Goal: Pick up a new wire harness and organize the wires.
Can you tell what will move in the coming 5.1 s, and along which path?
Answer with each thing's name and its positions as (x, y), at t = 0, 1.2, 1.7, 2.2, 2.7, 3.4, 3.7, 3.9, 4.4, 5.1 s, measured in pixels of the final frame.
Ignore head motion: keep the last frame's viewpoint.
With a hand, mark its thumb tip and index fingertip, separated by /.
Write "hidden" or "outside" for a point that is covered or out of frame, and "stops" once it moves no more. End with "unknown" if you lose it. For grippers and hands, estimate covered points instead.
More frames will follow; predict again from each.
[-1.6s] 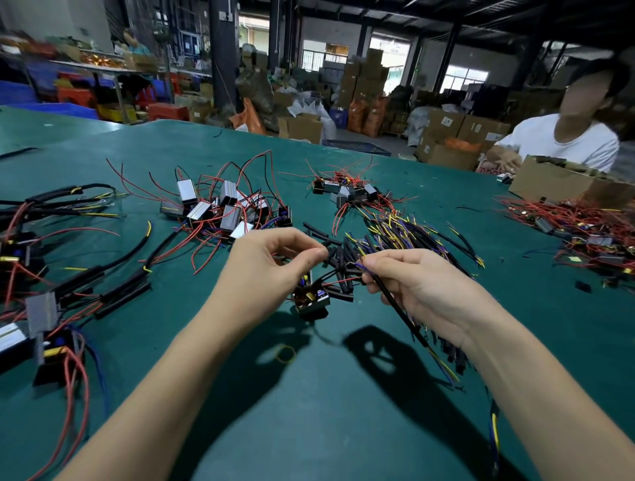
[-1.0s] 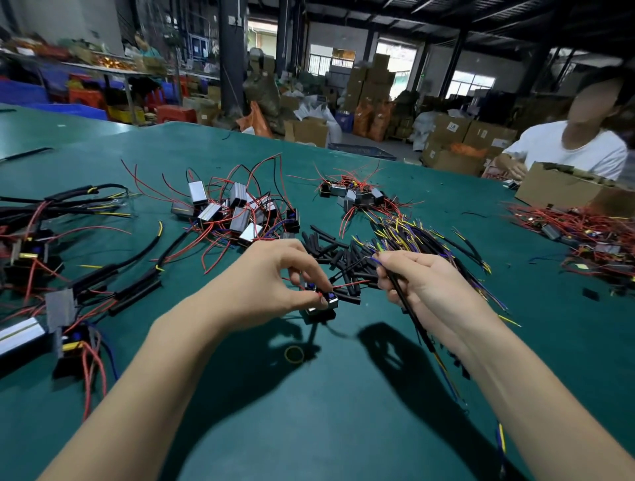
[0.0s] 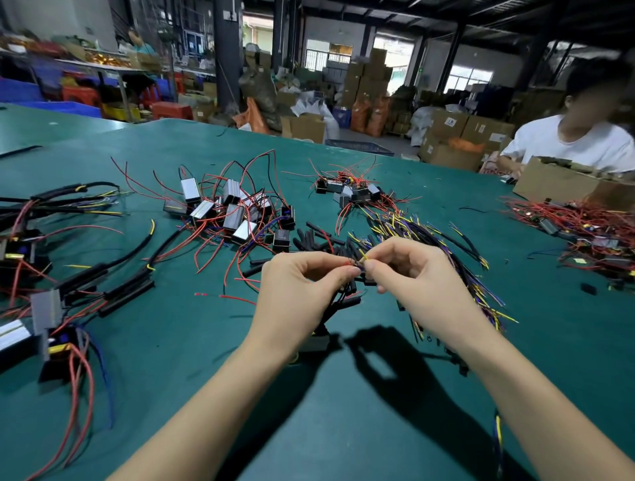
silver-black module with red wires: (314, 341) (304, 353) (304, 347) (293, 344) (284, 342) (281, 341) (280, 341) (272, 345) hidden hidden
black sleeved cable with yellow and purple wires: (395, 268) (388, 267) (385, 268) (387, 272) (382, 291) (399, 331) (387, 288) (386, 283) (383, 273) (389, 274)
left hand: (355, 268)/(358, 265) (352, 261)/(350, 283) (351, 259)/(355, 281) (352, 266)/(350, 283) (338, 274)/(333, 293) (350, 279)/(349, 283) (350, 277)/(351, 283) (353, 282)/(348, 292) (350, 271)/(354, 274) (357, 267)/(360, 273)
right hand: (364, 263)/(360, 268) (353, 268)/(353, 272) (354, 264)/(347, 263) (355, 270)/(350, 270) (352, 276)/(347, 276) (349, 272)/(350, 281) (356, 277)/(355, 280) (356, 274)/(353, 280) (351, 273)/(352, 274) (355, 267)/(352, 264)

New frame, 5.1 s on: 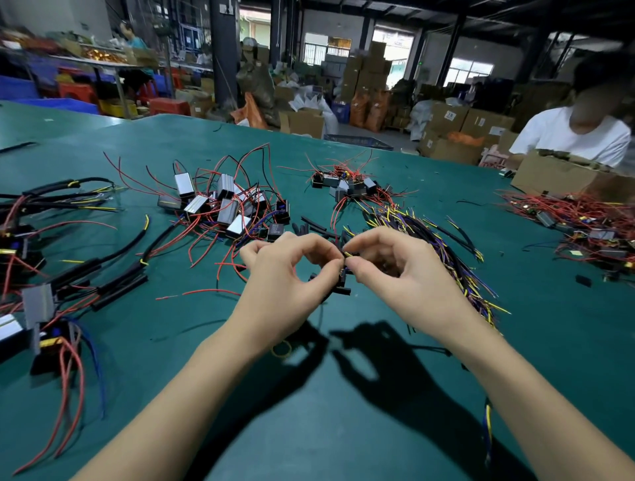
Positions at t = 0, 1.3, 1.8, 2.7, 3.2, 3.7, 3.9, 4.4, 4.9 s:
black sleeved cable with yellow and purple wires: (379, 266) (378, 265) (374, 268) (367, 272) (379, 273) (384, 274) (381, 273) (419, 333) (377, 271)
left hand: (347, 259)/(350, 265) (346, 266)/(345, 275) (350, 275)/(347, 280) (344, 275)/(345, 283) (353, 272)/(350, 274) (345, 267)/(344, 280) (338, 270)/(345, 280) (347, 269)/(345, 268) (345, 270)/(339, 276)
right hand: (346, 260)/(342, 257) (350, 262)/(347, 271) (350, 265)/(351, 281) (347, 265)/(354, 269) (350, 272)/(346, 278) (350, 271)/(349, 278) (349, 270)/(352, 274) (347, 267)/(349, 279) (346, 274)/(356, 283)

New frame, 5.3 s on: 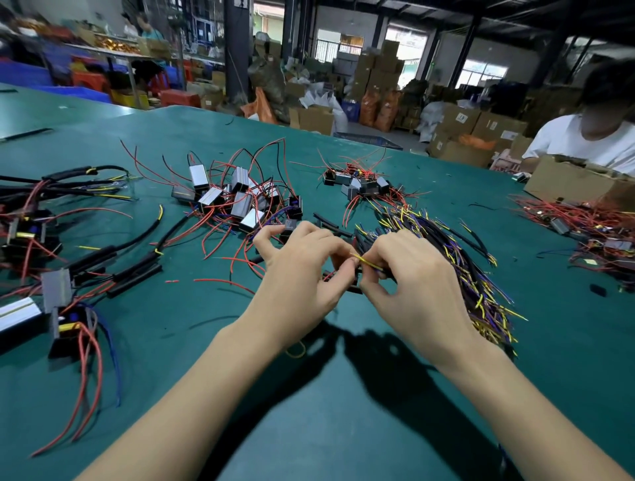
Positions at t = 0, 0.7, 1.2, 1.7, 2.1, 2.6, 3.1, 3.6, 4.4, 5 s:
silver-black module with red wires: hidden hidden (304, 328) (300, 326) hidden hidden hidden hidden (290, 309) (304, 297)
black sleeved cable with yellow and purple wires: (381, 271) (401, 265) (403, 264) (413, 263) (415, 261) (423, 261) (433, 259) (432, 256) (424, 270) (415, 275)
left hand: (357, 257)/(357, 263) (364, 257)/(364, 262) (367, 268)/(362, 257) (360, 275)/(362, 274) (367, 273)/(370, 272) (370, 274)/(375, 267) (375, 262)/(377, 261) (367, 254)/(363, 266) (317, 312)/(323, 297) (339, 290)/(347, 284)
right hand: (369, 265)/(372, 269) (360, 260)/(362, 272) (368, 258)/(368, 272) (375, 266)/(378, 271) (381, 266)/(377, 271) (388, 265)/(391, 271) (398, 263)/(395, 259) (389, 259)/(385, 265) (385, 273)/(378, 269) (376, 271)/(366, 272)

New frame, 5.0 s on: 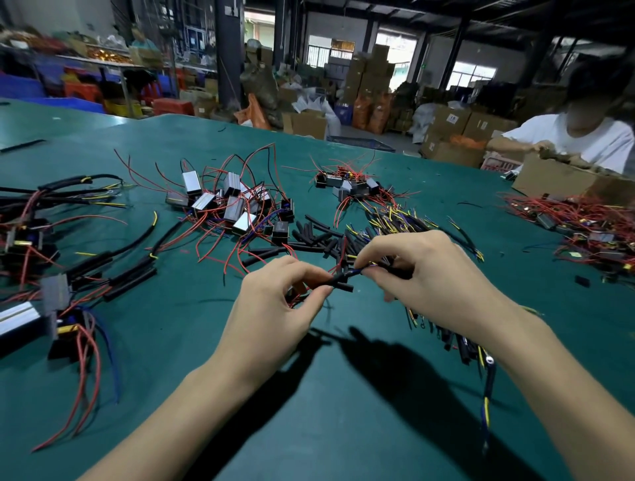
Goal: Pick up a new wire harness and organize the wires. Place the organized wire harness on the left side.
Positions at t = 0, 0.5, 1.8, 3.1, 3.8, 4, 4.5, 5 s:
silver-black module with red wires: (295, 296) (296, 291) (301, 288) (171, 237) (90, 323) (16, 323) (36, 298) (49, 301)
black sleeved cable with yellow and purple wires: (399, 271) (401, 269) (393, 259) (326, 48) (166, 246) (165, 236) (168, 227) (168, 227)
left hand: (328, 288)/(335, 282) (335, 283)/(342, 280) (359, 289)/(346, 237) (232, 269)/(239, 239) (82, 345)/(96, 247) (148, 324)/(154, 276) (126, 302)/(140, 287) (305, 268)/(304, 275)
right hand: (362, 268)/(353, 270) (362, 270)/(357, 272) (359, 268)/(346, 258) (291, 56)/(277, 54) (181, 234)/(161, 235) (177, 251)/(161, 249) (236, 261)/(204, 238) (338, 234)/(346, 208)

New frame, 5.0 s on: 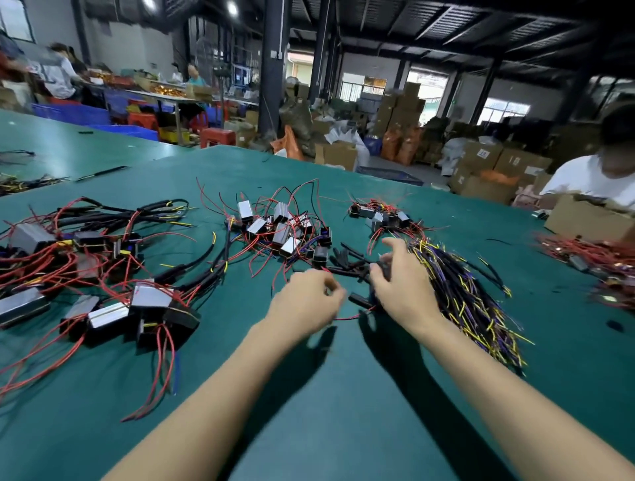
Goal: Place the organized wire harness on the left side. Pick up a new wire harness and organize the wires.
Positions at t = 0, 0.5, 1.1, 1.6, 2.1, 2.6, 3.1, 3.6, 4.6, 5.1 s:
grey-black module with red and blue wires: (324, 237) (324, 237) (324, 237) (324, 237) (324, 237) (325, 240) (325, 242) (340, 194) (332, 328) (337, 341)
black sleeved cable with yellow wire tips: hidden (418, 263) (416, 262) (389, 289) hidden hidden hidden hidden hidden hidden
left hand: (344, 289)/(342, 295) (303, 269)/(303, 280) (312, 271)/(315, 284) (350, 280)/(355, 285) (290, 256)/(300, 251) (283, 261)/(293, 251) (277, 259)/(286, 249) (272, 246)/(278, 239) (338, 258)/(340, 266) (341, 255)/(349, 263)
right hand: (373, 262)/(381, 239) (422, 277)/(419, 270) (405, 230)/(402, 233) (382, 255)/(383, 257) (306, 249)/(328, 260) (328, 221)/(331, 227) (302, 192)/(311, 194) (346, 123)/(343, 125) (358, 244)/(349, 246) (368, 247)/(362, 242)

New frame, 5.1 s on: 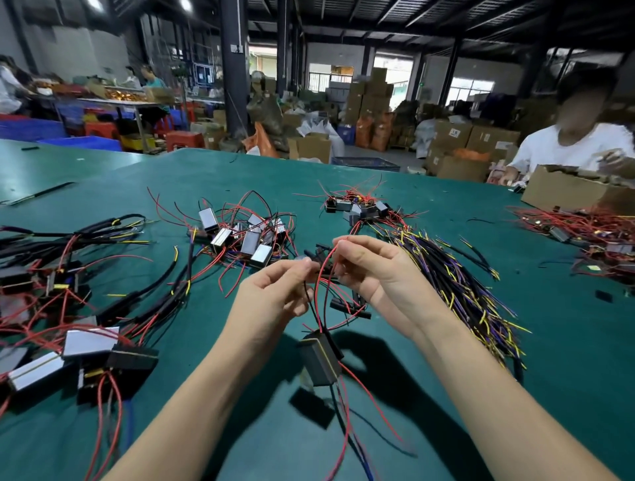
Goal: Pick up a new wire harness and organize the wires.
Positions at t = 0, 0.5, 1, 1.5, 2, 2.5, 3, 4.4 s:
grey-black module with red and blue wires: (319, 358) (301, 333) (289, 361) (301, 373) (301, 369) (300, 374) (306, 361) (330, 354)
short black heat-shrink tube: (350, 309) (350, 309) (348, 309) (381, 234) (365, 244) (357, 250) (338, 267) (334, 304)
left hand: (313, 262)/(322, 270) (270, 247)/(283, 241) (296, 254)/(309, 246) (325, 271)/(332, 277) (325, 268)/(330, 277) (332, 276)/(337, 285) (329, 269)/(325, 273) (327, 316)/(327, 301)
right hand: (341, 250)/(334, 245) (363, 253)/(362, 247) (355, 314)/(365, 316) (399, 234)/(400, 235) (384, 236)/(386, 235) (383, 233)/(369, 234) (346, 249)/(345, 256) (333, 280)/(340, 297)

